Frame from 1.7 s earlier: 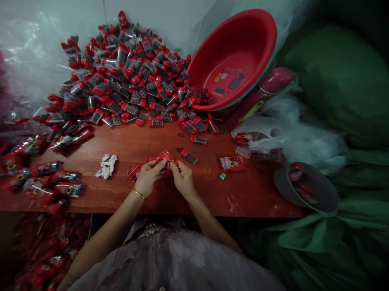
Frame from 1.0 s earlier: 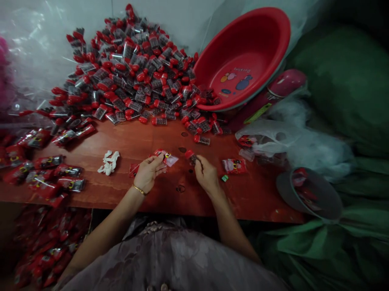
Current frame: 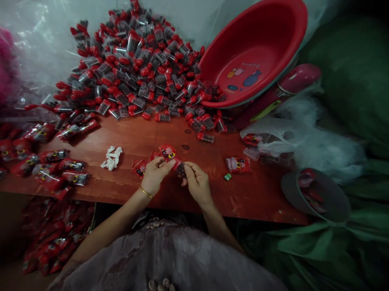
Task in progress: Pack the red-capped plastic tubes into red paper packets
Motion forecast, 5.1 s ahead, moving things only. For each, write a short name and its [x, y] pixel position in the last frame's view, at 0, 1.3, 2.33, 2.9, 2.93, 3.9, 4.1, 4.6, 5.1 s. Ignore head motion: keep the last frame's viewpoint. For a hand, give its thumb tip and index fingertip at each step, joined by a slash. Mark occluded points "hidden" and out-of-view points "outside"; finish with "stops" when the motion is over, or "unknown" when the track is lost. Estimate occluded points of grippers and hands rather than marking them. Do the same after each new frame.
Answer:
red-capped clear tube: [181, 169] [181, 166] [183, 164] [181, 153] [181, 153] [184, 155] stops
red printed packet: [170, 155] [162, 154] [167, 155] [162, 158] [162, 158] [162, 158] [162, 158] [162, 158] hidden
red printed packet: hidden hidden hidden hidden hidden hidden [201, 111] [163, 147] [168, 169]
left hand: [178, 162]/[173, 159] [164, 148]/[158, 154] [174, 158]/[166, 161] [178, 164]/[174, 167] [176, 162]/[173, 167] [165, 154]/[164, 156] [169, 144]/[166, 144] [165, 144]/[164, 145] [168, 165]/[167, 164]
right hand: [186, 166]/[180, 167] [188, 171]/[183, 166] [182, 170]/[178, 163] [183, 164]/[178, 157] [183, 164]/[178, 156] unknown

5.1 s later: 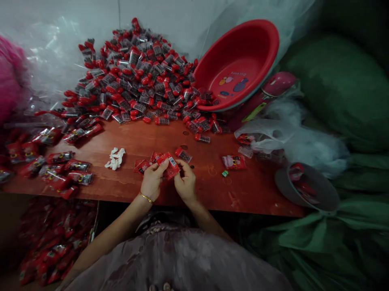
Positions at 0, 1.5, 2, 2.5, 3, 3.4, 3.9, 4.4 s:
red-capped clear tube: [184, 154] [184, 154] [184, 154] [184, 154] [185, 161] [181, 172] [178, 171] [178, 166]
red printed packet: [169, 166] [167, 162] [166, 163] [168, 163] [159, 158] [163, 161] [165, 163] [164, 159]
left hand: [169, 160]/[168, 161] [165, 157]/[165, 164] [166, 159]/[165, 166] [164, 158]/[162, 167] [157, 153]/[156, 160] [162, 156]/[161, 163] [164, 157]/[162, 164] [173, 164]/[169, 162]
right hand: [174, 170]/[173, 162] [178, 168]/[177, 163] [176, 168]/[174, 162] [181, 165]/[175, 161] [181, 166]/[182, 157] [180, 179]/[178, 164] [178, 178]/[176, 164] [176, 172]/[175, 159]

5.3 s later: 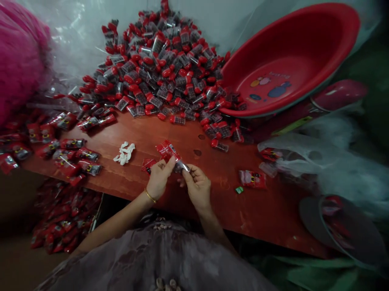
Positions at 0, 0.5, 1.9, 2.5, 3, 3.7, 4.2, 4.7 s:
red-capped clear tube: [177, 162] [168, 160] [89, 134] stops
red printed packet: [170, 154] [165, 156] [88, 135] stops
red-capped clear tube: [219, 145] [219, 145] [219, 145] [219, 145] [219, 145] [219, 145] [188, 150] [190, 175]
red printed packet: hidden hidden [164, 162] [168, 157] [174, 153] [169, 154] [163, 154] [172, 162]
left hand: [178, 160]/[179, 162] [171, 159]/[174, 162] [165, 163]/[161, 154] [167, 154]/[166, 158] [165, 158]/[162, 157] [172, 152]/[170, 154] [165, 146]/[162, 151] [173, 156]/[170, 156]
right hand: [184, 170]/[183, 168] [172, 170]/[176, 168] [171, 164]/[168, 162] [175, 160]/[179, 151] [183, 153]/[179, 155] [179, 153]/[173, 157] [188, 154]/[189, 145] [196, 175]/[189, 175]

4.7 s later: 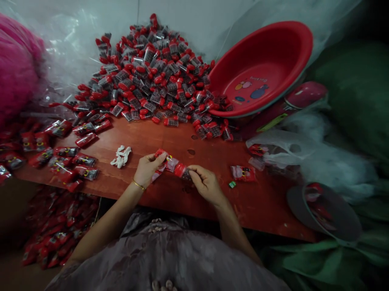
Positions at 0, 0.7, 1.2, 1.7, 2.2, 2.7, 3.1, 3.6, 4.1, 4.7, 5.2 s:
red-capped clear tube: [185, 172] [181, 176] [179, 170] [172, 163] [170, 163] [153, 155] [95, 142] stops
red printed packet: [167, 161] [171, 166] [169, 161] [164, 156] [163, 157] [149, 151] [90, 144] stops
red-capped clear tube: hidden hidden hidden hidden hidden hidden [197, 134] [187, 157] stops
left hand: [168, 154]/[166, 156] [171, 157]/[171, 161] [179, 167]/[176, 164] [176, 161]/[172, 160] [174, 161]/[171, 164] [157, 154]/[158, 158] [94, 136]/[103, 135] [157, 165]/[157, 158] [159, 159]/[158, 157] [165, 158]/[166, 159] [163, 154]/[161, 159]
right hand: [190, 172]/[185, 172] [186, 173]/[180, 176] [184, 169]/[179, 170] [179, 165]/[176, 163] [176, 163]/[177, 165] [157, 154]/[161, 156] [195, 139]/[197, 129] [165, 167]/[163, 160] [167, 165]/[164, 162] [171, 161]/[168, 168] [186, 163]/[188, 152]

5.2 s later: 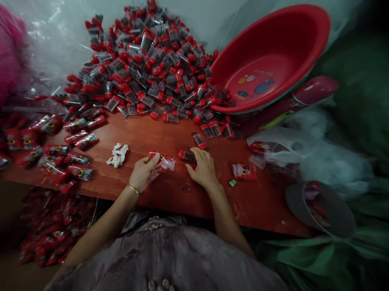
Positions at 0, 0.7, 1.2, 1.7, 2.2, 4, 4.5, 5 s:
red-capped clear tube: [188, 157] [185, 182] [181, 176] [175, 168] [163, 162] [97, 145] stops
red printed packet: [162, 161] [170, 167] [168, 165] [166, 162] [157, 157] [93, 148] stops
red-capped clear tube: [199, 141] [199, 141] [199, 141] [199, 141] [199, 141] [199, 141] [199, 141] [198, 154]
left hand: [162, 154]/[160, 158] [171, 161]/[171, 163] [176, 167]/[175, 166] [181, 170]/[178, 171] [170, 165]/[171, 167] [171, 159]/[172, 158] [168, 153]/[164, 158] [167, 152]/[164, 157]
right hand: [186, 162]/[188, 150] [193, 177]/[185, 181] [187, 171]/[180, 174] [181, 166]/[178, 168] [164, 166]/[172, 167] [175, 161]/[172, 165] [185, 151]/[177, 151] [201, 158]/[198, 152]

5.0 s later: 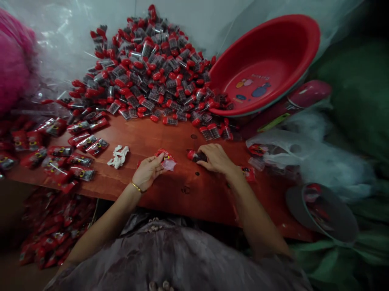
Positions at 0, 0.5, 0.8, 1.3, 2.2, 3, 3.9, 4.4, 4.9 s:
red-capped clear tube: [197, 156] [183, 183] [180, 178] [179, 173] [180, 172] [173, 173] [169, 161] [94, 120] [94, 120]
red printed packet: [165, 160] [165, 166] [166, 169] [163, 161] [164, 159] [161, 162] [161, 157] [89, 129] [89, 129]
left hand: [166, 154]/[163, 158] [166, 159]/[166, 160] [168, 161]/[168, 161] [172, 164]/[171, 164] [179, 166]/[180, 165] [177, 164]/[181, 164] [171, 161]/[173, 165] [112, 163]/[114, 152] [151, 182]/[156, 174]
right hand: [200, 160]/[197, 154] [186, 186]/[184, 184] [181, 181]/[180, 179] [178, 177]/[178, 172] [175, 175]/[173, 171] [170, 177]/[169, 171] [170, 171]/[175, 179] [189, 99]/[198, 91] [173, 99]/[179, 92]

